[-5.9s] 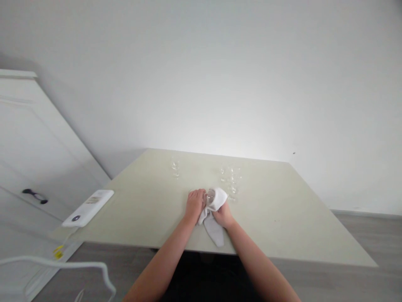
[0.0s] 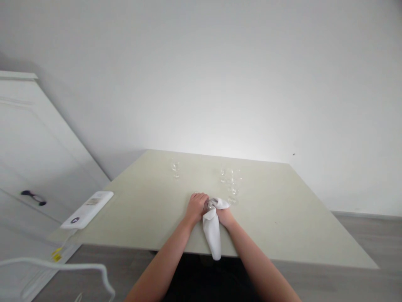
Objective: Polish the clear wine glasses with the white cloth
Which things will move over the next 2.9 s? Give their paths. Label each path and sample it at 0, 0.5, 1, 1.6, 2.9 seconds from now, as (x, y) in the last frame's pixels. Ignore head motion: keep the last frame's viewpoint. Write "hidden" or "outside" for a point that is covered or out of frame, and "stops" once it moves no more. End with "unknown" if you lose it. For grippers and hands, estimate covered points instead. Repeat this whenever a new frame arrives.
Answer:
white cloth: (212, 225) (213, 224) (213, 225) (212, 226) (210, 212)

